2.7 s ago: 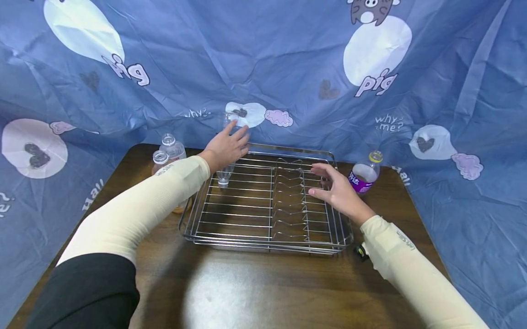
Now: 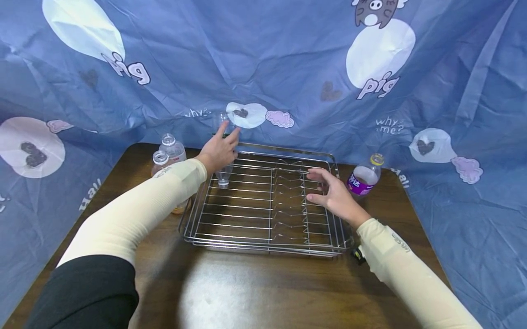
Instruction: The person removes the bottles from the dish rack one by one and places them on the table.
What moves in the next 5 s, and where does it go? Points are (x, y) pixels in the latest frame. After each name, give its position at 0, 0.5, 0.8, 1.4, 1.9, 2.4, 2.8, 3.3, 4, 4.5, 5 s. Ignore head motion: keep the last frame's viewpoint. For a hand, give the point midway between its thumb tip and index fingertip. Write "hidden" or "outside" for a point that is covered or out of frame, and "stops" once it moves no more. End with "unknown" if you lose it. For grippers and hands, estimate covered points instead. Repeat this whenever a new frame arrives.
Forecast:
clear plastic bottle with green label: (225, 154) (225, 154) (224, 154) (224, 153) (224, 152) (225, 152) (226, 152) (229, 153) (234, 155) (237, 156) (239, 156)

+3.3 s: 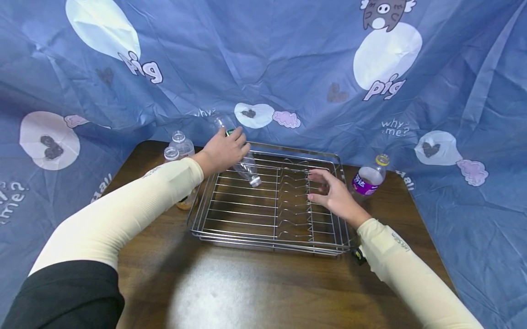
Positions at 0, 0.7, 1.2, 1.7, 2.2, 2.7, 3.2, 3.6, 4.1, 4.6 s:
clear plastic bottle with green label: (236, 152) (242, 153) (244, 154) (246, 154) (247, 153) (249, 153) (251, 151) (252, 152) (255, 152) (257, 151)
left hand: (239, 152) (243, 151) (248, 156) (249, 154) (250, 153) (251, 154) (253, 153) (253, 154) (256, 155) (258, 153)

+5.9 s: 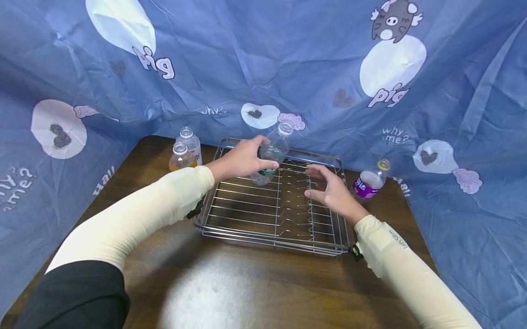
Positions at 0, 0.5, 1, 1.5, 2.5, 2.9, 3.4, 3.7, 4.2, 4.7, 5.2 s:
clear plastic bottle with green label: (272, 155) (272, 154) (273, 153) (275, 154) (283, 162) (286, 168) (288, 171) (292, 173) (292, 177) (294, 181) (300, 176)
left hand: (272, 153) (271, 151) (271, 151) (272, 152) (279, 159) (281, 164) (284, 168) (287, 171) (286, 173) (284, 178) (281, 184)

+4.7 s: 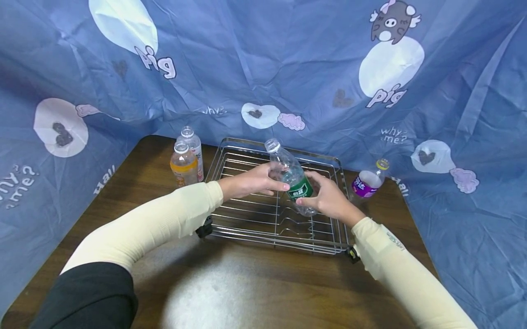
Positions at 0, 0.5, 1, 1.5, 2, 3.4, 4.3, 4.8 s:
clear plastic bottle with green label: (294, 180) (300, 175) (306, 172) (311, 171) (319, 169) (354, 168) (367, 174) (378, 181)
left hand: (284, 177) (281, 183) (274, 187) (267, 193) (266, 185) (254, 182) stops
right hand: (293, 187) (299, 184) (303, 182) (307, 182) (314, 179) (343, 179) (355, 183) (364, 187)

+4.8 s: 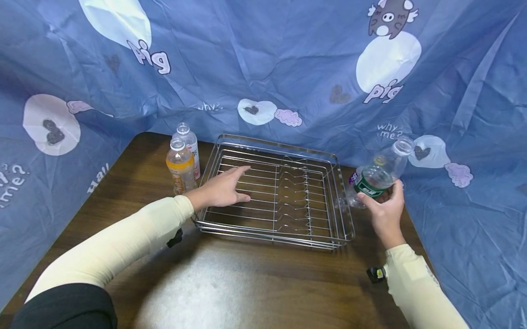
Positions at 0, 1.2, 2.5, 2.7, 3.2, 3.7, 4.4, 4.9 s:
clear plastic bottle with green label: (375, 177) (376, 194) (367, 202) (366, 202) (364, 204) stops
right hand: (362, 183) (359, 199) (352, 208) stops

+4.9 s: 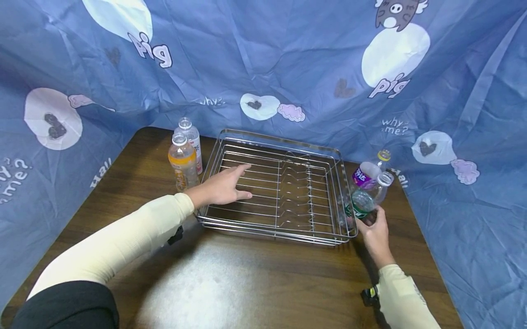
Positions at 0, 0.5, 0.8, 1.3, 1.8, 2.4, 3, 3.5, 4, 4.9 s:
right hand: (353, 208) (364, 203) (371, 198) (375, 195) (378, 190) (383, 186) (383, 179) (383, 172) (384, 160) (364, 159)

